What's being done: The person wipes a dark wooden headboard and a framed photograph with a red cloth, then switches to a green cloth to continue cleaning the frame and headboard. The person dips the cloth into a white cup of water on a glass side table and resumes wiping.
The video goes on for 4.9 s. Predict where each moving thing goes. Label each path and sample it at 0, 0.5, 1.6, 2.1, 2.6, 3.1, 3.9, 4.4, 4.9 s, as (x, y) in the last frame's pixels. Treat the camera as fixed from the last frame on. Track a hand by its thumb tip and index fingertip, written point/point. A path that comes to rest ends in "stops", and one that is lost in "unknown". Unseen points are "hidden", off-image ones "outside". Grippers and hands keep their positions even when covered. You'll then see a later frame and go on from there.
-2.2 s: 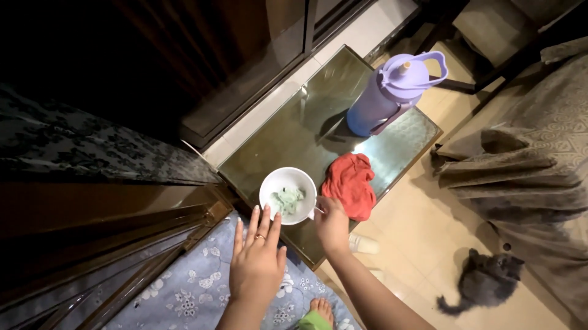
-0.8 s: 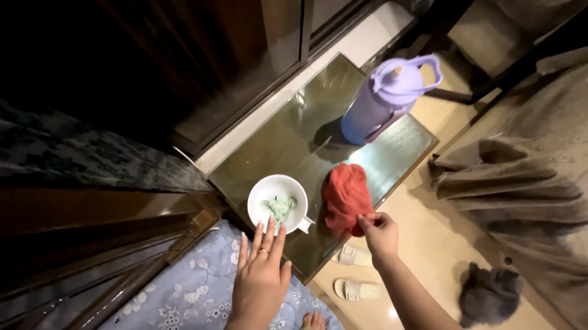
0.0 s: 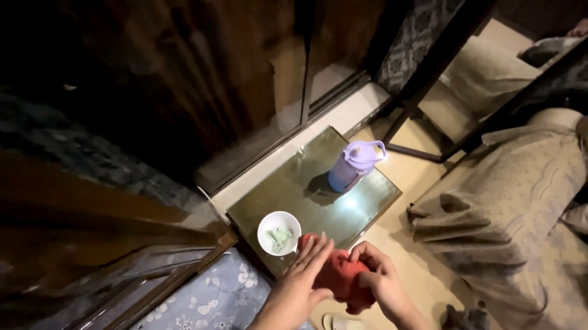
red cloth: (342, 273) outside outside outside hidden hidden hidden hidden hidden
left hand: (330, 296)/(332, 240) outside/(294, 322) outside unknown
right hand: (367, 284)/(354, 264) (313, 325)/(293, 305) outside outside unknown

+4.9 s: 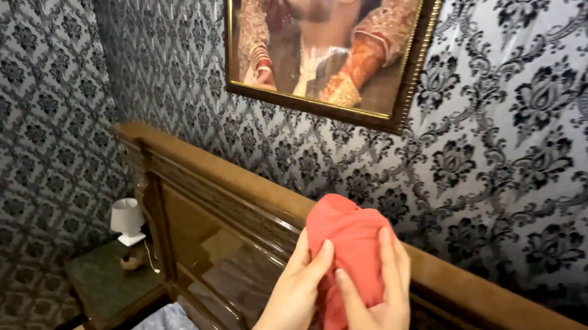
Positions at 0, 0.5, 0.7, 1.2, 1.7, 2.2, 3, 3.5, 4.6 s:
red cloth: (349, 252) (343, 204) (347, 177) (372, 143) (390, 137) (377, 137) (364, 115) (374, 77) (364, 125)
left hand: (329, 248)/(334, 217) (294, 209)/(295, 185) (291, 189)/(291, 168) (300, 158)/(300, 140) (328, 128)/(331, 95) (328, 132)/(335, 108) (326, 136)/(330, 115) (326, 136)/(330, 115) (321, 138)/(326, 117)
right hand: (341, 280)/(381, 233) (348, 208)/(381, 171) (351, 176)/(380, 141) (385, 138)/(396, 103) (394, 137)/(408, 105) (378, 139)/(387, 114) (371, 112)/(373, 88) (386, 54)/(375, 28) (370, 125)/(371, 102)

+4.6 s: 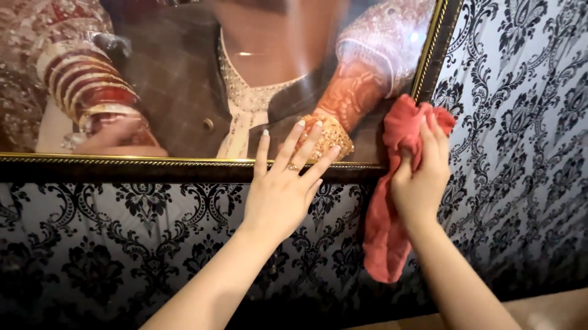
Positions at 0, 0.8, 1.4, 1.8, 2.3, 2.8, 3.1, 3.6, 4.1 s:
red cloth: (400, 151) (408, 166) (390, 172) (335, 173) (224, 173) (317, 174) (352, 171) (291, 152) (252, 156)
left hand: (320, 182)/(335, 145) (214, 184)/(208, 140) (205, 182)/(209, 142) (199, 183)/(203, 142) (194, 184)/(195, 150) (192, 178)/(199, 140) (191, 176)/(199, 140) (192, 178)/(195, 138) (193, 180)/(193, 141)
right hand: (407, 151)/(419, 118) (413, 168)/(436, 139) (372, 168)/(406, 153) (321, 179)/(345, 155) (233, 179)/(224, 151) (336, 181)/(319, 153) (368, 179)/(364, 147) (280, 154)/(293, 124) (216, 158)/(200, 143)

